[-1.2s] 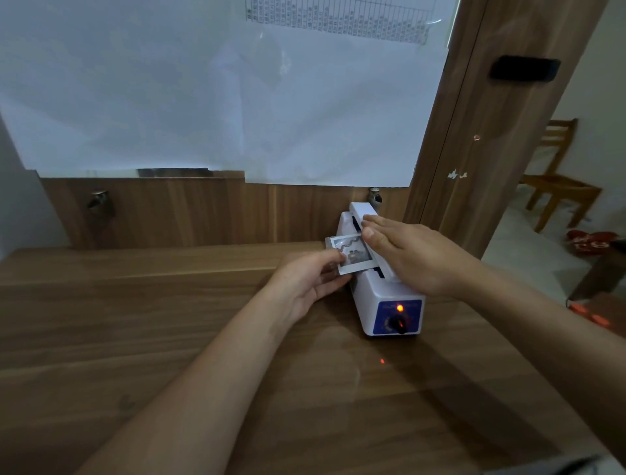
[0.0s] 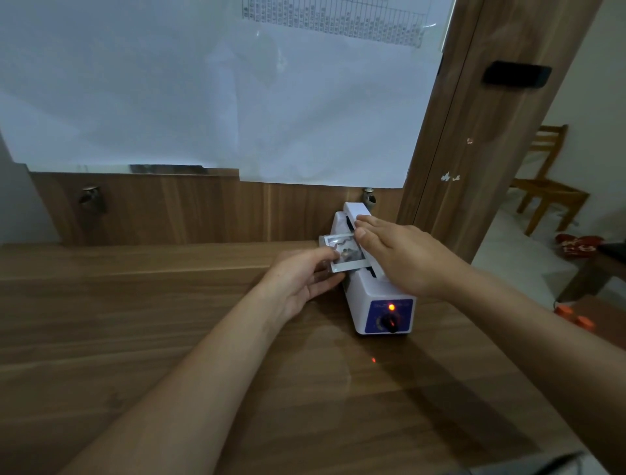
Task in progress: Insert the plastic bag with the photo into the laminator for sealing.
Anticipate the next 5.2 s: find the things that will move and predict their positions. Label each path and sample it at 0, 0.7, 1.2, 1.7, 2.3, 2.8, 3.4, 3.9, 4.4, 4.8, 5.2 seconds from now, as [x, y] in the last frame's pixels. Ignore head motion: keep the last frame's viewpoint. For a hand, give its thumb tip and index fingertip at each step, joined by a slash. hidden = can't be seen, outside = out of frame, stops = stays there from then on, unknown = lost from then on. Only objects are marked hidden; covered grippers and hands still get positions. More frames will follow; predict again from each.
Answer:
photo in clear plastic bag: [345, 253] [346, 252] [345, 251] [346, 252] [346, 250] [349, 241] [351, 238] [351, 235] [353, 232] [351, 229] [343, 214]
white heat sealer lid arm: [369, 241] [369, 240] [381, 199] [375, 148] stops
left hand: [341, 257]/[339, 252] [340, 253]/[339, 249] [340, 250]/[337, 249] [339, 250]/[338, 248] [342, 247]/[342, 243] [345, 236]/[346, 228] [347, 234]/[353, 229] [351, 232]/[357, 226] [352, 232]/[358, 228] [355, 231]/[359, 227] [343, 225]/[349, 213]
right hand: [358, 229]/[354, 216] [358, 227]/[360, 233] [407, 137]/[393, 192] [433, 93]/[386, 138] [364, 201]/[357, 208] [344, 208]/[337, 218] [341, 206]/[347, 222] [347, 200]/[349, 216] [352, 195]/[349, 208] [346, 185]/[343, 193] [370, 158]/[356, 179]

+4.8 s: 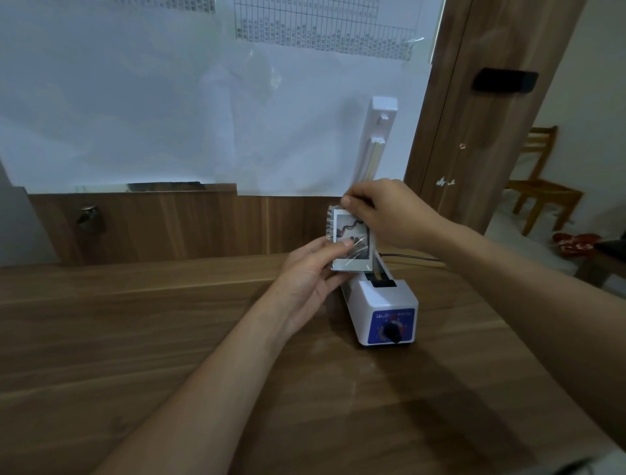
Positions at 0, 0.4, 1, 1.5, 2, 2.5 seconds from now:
photo in clear plastic bag: [350, 240] [341, 226] [288, 223] [229, 250] [227, 290] [225, 297]
left hand: [354, 242]/[358, 238] [342, 237]/[347, 225] [279, 231]/[287, 221] [205, 245]/[214, 248] [212, 284]/[196, 303] [212, 279]/[206, 280]
right hand: [344, 196]/[341, 204] [365, 170]/[352, 190] [300, 205]/[302, 214] [241, 233]/[243, 238] [237, 271]/[251, 256] [232, 279]/[234, 262]

